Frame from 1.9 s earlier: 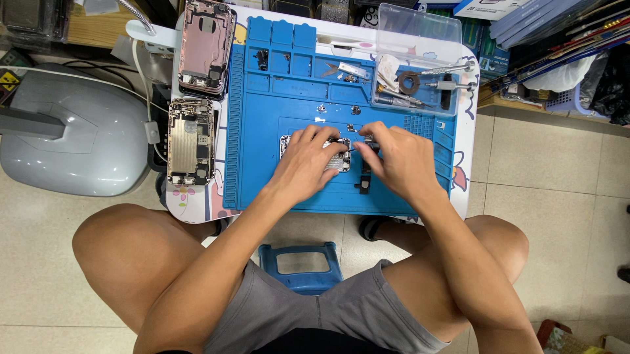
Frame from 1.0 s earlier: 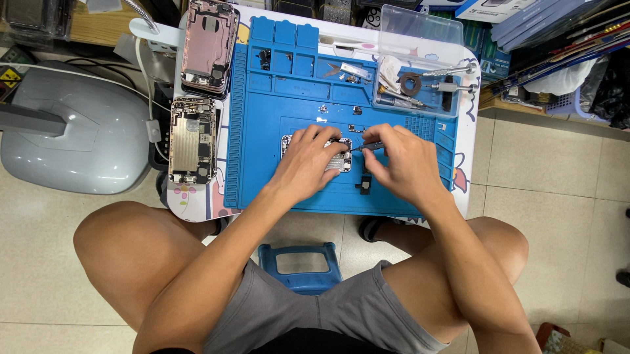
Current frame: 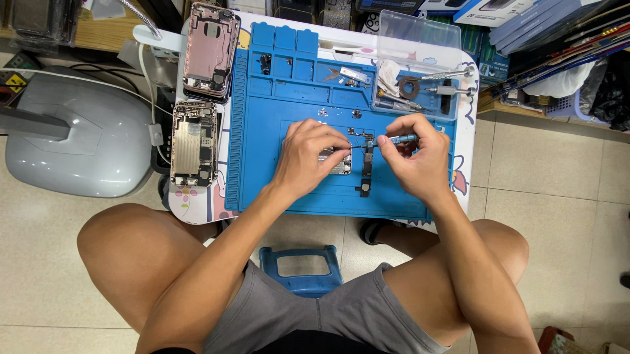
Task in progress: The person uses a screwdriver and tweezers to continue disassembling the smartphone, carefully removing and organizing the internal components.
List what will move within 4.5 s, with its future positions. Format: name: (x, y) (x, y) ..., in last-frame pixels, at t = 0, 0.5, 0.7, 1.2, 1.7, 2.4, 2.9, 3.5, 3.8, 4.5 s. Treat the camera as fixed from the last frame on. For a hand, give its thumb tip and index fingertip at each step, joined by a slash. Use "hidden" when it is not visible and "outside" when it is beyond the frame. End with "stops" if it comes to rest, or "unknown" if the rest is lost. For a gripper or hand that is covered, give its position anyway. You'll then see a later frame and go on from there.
blue precision screwdriver: (391, 142) (392, 142) (395, 141) (460, 105) (446, 105) stops
left hand: (346, 152)/(349, 150) (346, 151)/(350, 149) (346, 151)/(349, 150) (346, 158)/(349, 157) (348, 158)/(350, 158) (347, 162)/(349, 163) (348, 160)/(351, 159) (347, 160)/(349, 160) (345, 158)/(347, 158) (351, 162)/(354, 163)
right hand: (383, 135)/(389, 130) (382, 136)/(387, 134) (386, 134)/(393, 133) (451, 105)/(454, 93) (443, 107)/(439, 98) (414, 167)/(418, 163) (431, 162)/(416, 136) (404, 153)/(399, 147) (397, 155)/(388, 157) (394, 158)/(382, 161)

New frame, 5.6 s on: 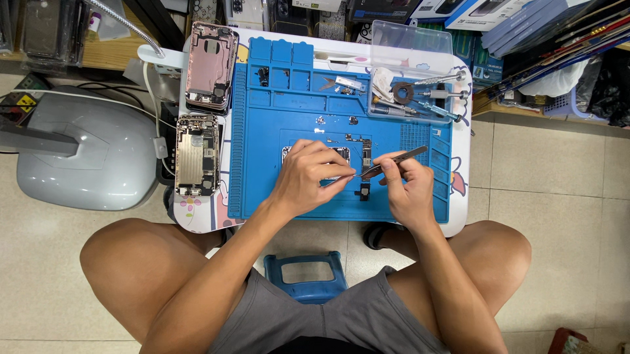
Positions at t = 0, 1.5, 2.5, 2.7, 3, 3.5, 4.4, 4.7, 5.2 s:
blue precision screwdriver: (437, 110) (437, 110) (437, 110) (437, 110) (437, 110) (437, 110) (438, 110) (435, 113) (413, 141)
metal tweezers: (395, 161) (350, 206) (352, 206) (353, 206) (398, 175) (402, 166) stops
left hand: (349, 173)/(352, 175) (329, 180)/(333, 161) (329, 180)/(334, 162) (328, 179)/(334, 162) (328, 179)/(334, 162) (331, 181)/(337, 163) stops
right hand: (384, 158)/(372, 164) (345, 202)/(341, 198) (343, 201)/(340, 198) (345, 201)/(342, 197) (393, 171)/(390, 165) (400, 170)/(392, 161) (442, 121)/(448, 112) (443, 122)/(446, 115) (417, 135)/(417, 135)

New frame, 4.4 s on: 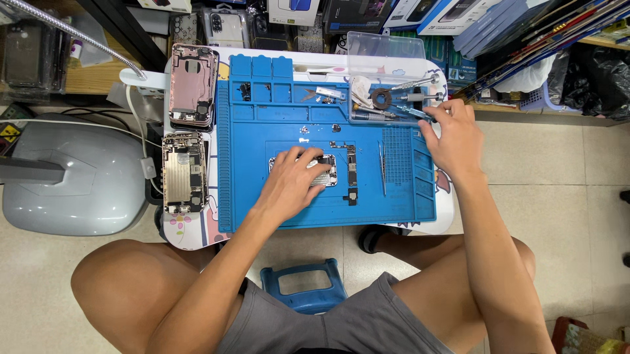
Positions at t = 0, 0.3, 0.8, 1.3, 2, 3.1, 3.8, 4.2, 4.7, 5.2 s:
blue precision screwdriver: (415, 112) (413, 115) (392, 143) (351, 162) (348, 163) (335, 158) (334, 160) (335, 159) (337, 162) (338, 164)
right hand: (422, 123)/(426, 114) (422, 124)/(425, 117) (397, 138)/(397, 138) (346, 162)/(347, 161) (343, 164)/(343, 161) (339, 161)/(336, 152) (339, 161)/(339, 156) (340, 161)/(339, 156) (342, 165)/(340, 161) (344, 167)/(343, 163)

